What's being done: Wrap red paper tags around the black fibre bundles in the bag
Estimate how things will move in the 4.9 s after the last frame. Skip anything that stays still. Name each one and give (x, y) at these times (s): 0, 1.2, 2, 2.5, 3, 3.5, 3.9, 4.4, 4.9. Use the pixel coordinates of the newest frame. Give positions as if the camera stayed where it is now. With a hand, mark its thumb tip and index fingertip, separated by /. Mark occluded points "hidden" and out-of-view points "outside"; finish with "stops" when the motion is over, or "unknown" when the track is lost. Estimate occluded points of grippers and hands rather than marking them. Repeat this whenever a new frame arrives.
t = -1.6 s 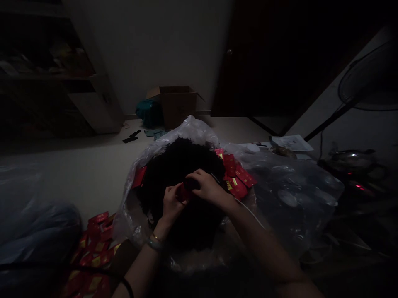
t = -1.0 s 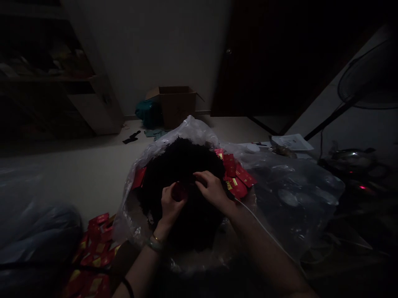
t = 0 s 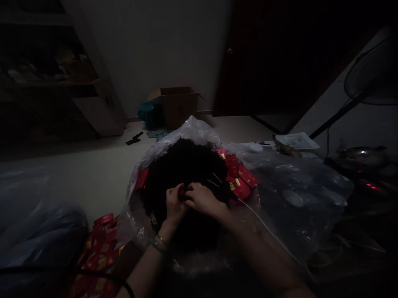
red foil packet with gold label: (183, 196) (193, 203) (188, 209) (190, 204) (200, 201) (191, 202) (189, 202) (189, 206) (190, 209)
black corded heat sealer: (220, 185) (220, 185) (220, 185) (220, 185) (220, 185) (220, 185) (220, 183) (200, 191) (198, 192)
left hand: (186, 196)/(182, 185) (195, 202)/(194, 192) (188, 193)/(187, 191) (198, 211)/(193, 205) (190, 195)/(190, 194) (196, 202)/(195, 197) (194, 198)/(193, 195) (197, 201)/(195, 197) (198, 203)/(195, 199)
right hand: (185, 203)/(184, 197) (192, 185)/(199, 187) (190, 191)/(190, 192) (187, 191)/(187, 194) (200, 179)/(204, 185) (206, 179)/(210, 178) (218, 187)/(220, 179) (198, 199)/(194, 190) (197, 197)/(193, 192)

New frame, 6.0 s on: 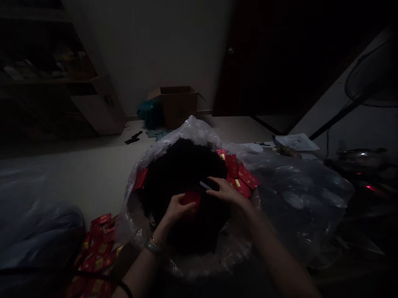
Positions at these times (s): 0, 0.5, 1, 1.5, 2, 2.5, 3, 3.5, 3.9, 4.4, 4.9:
black corded heat sealer: (210, 188) (211, 191) (212, 193) hidden hidden hidden hidden hidden hidden (203, 192) (210, 194)
left hand: (197, 204)/(195, 198) (197, 205)/(195, 201) (191, 196)/(192, 197) (187, 192)/(189, 196) (187, 193)/(188, 197) (186, 193)/(187, 196) (186, 193)/(187, 195) (186, 193)/(188, 194) (188, 195)/(190, 197) (188, 193)/(188, 195) (198, 206)/(195, 199)
right hand: (206, 190)/(204, 179) (204, 182)/(202, 184) (194, 197)/(193, 199) (195, 197)/(192, 196) (196, 197)/(191, 199) (196, 197)/(187, 195) (193, 197)/(187, 197) (191, 195)/(187, 195) (192, 198)/(189, 197) (194, 193)/(193, 193) (203, 185)/(199, 186)

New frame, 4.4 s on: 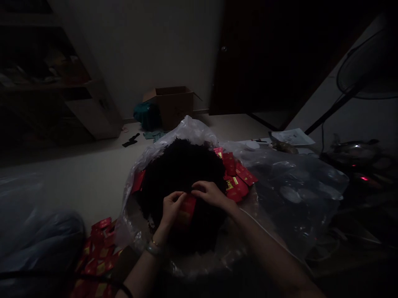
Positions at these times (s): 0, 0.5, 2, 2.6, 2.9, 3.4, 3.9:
black corded heat sealer: (201, 192) (208, 194) (199, 193) (193, 196) (192, 196) (194, 195) (212, 184)
left hand: (185, 194)/(186, 196) (196, 206)/(194, 199) (195, 205)/(194, 199) (185, 195)/(185, 193) stops
right hand: (192, 193)/(191, 193) (200, 185)/(197, 186) (194, 195)/(193, 193) (189, 200)/(187, 199) (189, 200)/(188, 198) (191, 199)/(190, 197) (205, 188)/(207, 182)

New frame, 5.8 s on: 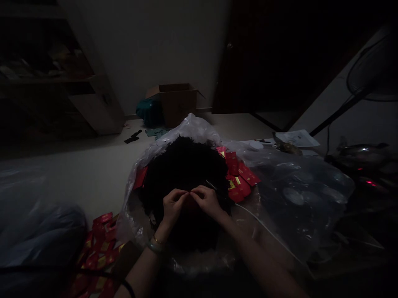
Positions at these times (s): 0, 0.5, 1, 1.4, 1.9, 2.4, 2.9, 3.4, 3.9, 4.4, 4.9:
red foil packet with gold label: (188, 205) (189, 205) (190, 202) (191, 208) (190, 212) (187, 210) (186, 211) (190, 203) (135, 201) (137, 205) (137, 205)
black corded heat sealer: (215, 190) (215, 190) (215, 191) (207, 186) (199, 193) (197, 195) (200, 192) (210, 195) stops
left hand: (187, 193)/(187, 192) (184, 190)/(187, 193) (190, 193)/(189, 194) (193, 197)/(191, 197) (193, 197)/(193, 192) (191, 195)/(190, 192) (190, 194)/(189, 196) (181, 186)/(184, 185) (157, 182)/(170, 181) (190, 194)/(190, 195) (185, 190)/(185, 188)
right hand: (191, 193)/(189, 194) (192, 191)/(189, 194) (215, 197)/(215, 184) (206, 194)/(203, 182) (200, 199)/(195, 197) (196, 199)/(192, 194) (198, 193)/(198, 186) (197, 185)/(199, 190) (163, 187)/(163, 190) (198, 182)/(197, 183) (234, 193)/(240, 187)

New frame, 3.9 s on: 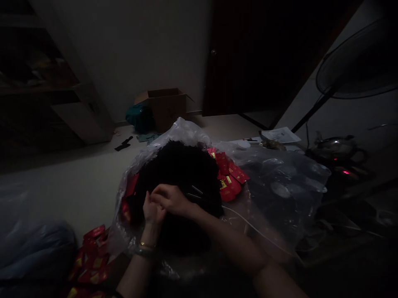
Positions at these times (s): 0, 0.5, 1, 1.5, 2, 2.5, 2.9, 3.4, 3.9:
red foil packet with gold label: (127, 209) (128, 214) (128, 214) (128, 214) (128, 214) (122, 215) (119, 199) hidden hidden
red foil packet with gold label: hidden hidden hidden hidden (233, 189) (231, 185) (237, 170) (191, 202) (184, 204)
left hand: (149, 189)/(163, 186) (183, 197)/(184, 198) (178, 194)/(178, 191) (178, 195)/(179, 192) (178, 195)/(179, 193) (136, 200)/(129, 193) (111, 201)/(107, 189) (190, 196)/(191, 200) (183, 195)/(185, 195)
right hand: (153, 192)/(154, 196) (189, 185)/(190, 186) (227, 193)/(231, 186) (232, 190)/(233, 191) (228, 196)/(230, 187) (228, 191)/(227, 188) (238, 175)/(237, 174) (191, 190)/(188, 184) (188, 191)/(185, 186)

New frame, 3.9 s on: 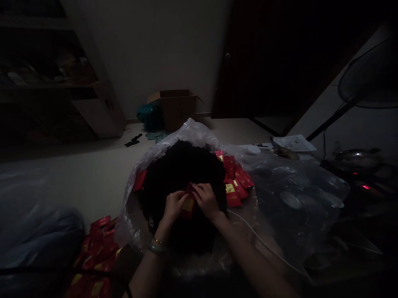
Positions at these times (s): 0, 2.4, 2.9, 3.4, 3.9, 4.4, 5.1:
red foil packet with gold label: (188, 203) (188, 200) (179, 193) (177, 194) (178, 193) (181, 194) (180, 195)
left hand: (188, 194)/(190, 195) (188, 203)/(187, 193) (184, 196)/(177, 187) (183, 195)/(176, 187) (183, 195)/(176, 186) (185, 197)/(179, 188) (186, 198)/(180, 188)
right hand: (194, 191)/(190, 186) (197, 180)/(190, 197) (216, 194)/(216, 179) (186, 222)/(183, 199) (191, 218)/(185, 200) (198, 191)/(193, 181) (192, 187)/(183, 185)

